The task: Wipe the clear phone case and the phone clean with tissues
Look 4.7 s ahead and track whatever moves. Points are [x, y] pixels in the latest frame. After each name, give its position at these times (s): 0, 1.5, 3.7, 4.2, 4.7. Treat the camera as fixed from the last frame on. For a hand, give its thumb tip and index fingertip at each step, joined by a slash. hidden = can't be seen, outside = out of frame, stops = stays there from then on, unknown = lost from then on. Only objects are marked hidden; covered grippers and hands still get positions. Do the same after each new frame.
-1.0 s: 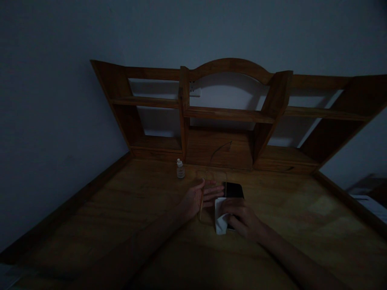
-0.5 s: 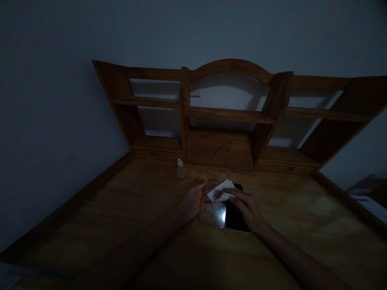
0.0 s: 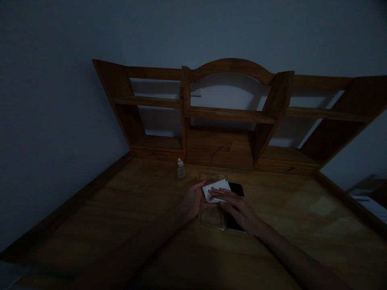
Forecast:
white tissue: [216, 192] [208, 211] [226, 209] [225, 201] [226, 192]
left hand: [207, 181]/[218, 183] [215, 189]/[218, 184] stops
right hand: [222, 204]/[212, 195] [216, 225]/[204, 219] [230, 199]/[228, 206] [232, 195]/[229, 200] [236, 190]/[231, 191]

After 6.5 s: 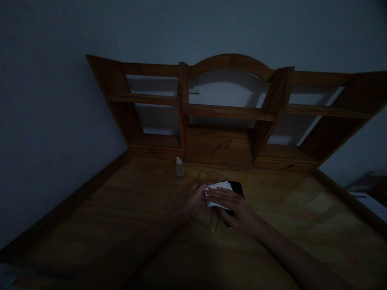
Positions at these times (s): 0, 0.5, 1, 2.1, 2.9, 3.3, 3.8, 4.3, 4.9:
white tissue: [219, 195] [224, 188] [224, 184] [218, 190] [212, 216] [220, 209] [231, 200] [243, 183] [229, 176]
left hand: [209, 184]/[213, 185] [210, 181]/[218, 185] [208, 181]/[215, 187] [206, 177]/[220, 182] [212, 182]/[221, 188] [214, 187]/[220, 188] [214, 187]/[219, 188] [214, 188]/[221, 193] [211, 183]/[217, 184]
right hand: [220, 209]/[207, 199] [224, 200]/[213, 188] [226, 194]/[216, 181] [219, 204]/[208, 189] [218, 226]/[207, 226] unknown

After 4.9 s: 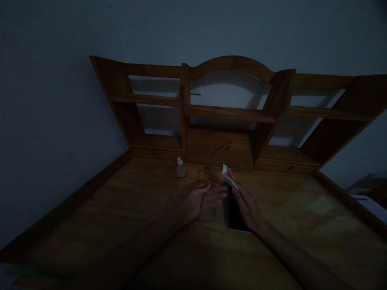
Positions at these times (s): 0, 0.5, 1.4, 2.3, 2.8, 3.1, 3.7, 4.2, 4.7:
clear phone case: [214, 201] [208, 191] [211, 198] [212, 203] [212, 216] [216, 236] [218, 224] [216, 211] [230, 211]
white tissue: [230, 177] [220, 188] [225, 182] [229, 178] [234, 191] [228, 202] [224, 192] [221, 184] [219, 180]
left hand: [212, 184]/[218, 185] [198, 176]/[202, 175] [209, 181]/[212, 182] [213, 187]/[215, 192] [217, 198]/[219, 204] [222, 213]/[225, 222] [222, 205]/[225, 213] [215, 189]/[224, 198] [220, 192]/[227, 190]
right hand: [233, 190]/[228, 174] [228, 202]/[218, 187] [233, 200]/[226, 184] [236, 193]/[228, 178] [235, 186]/[227, 190] [227, 191]/[220, 198] [233, 186]/[227, 191] [228, 193]/[219, 186] [228, 194]/[219, 182]

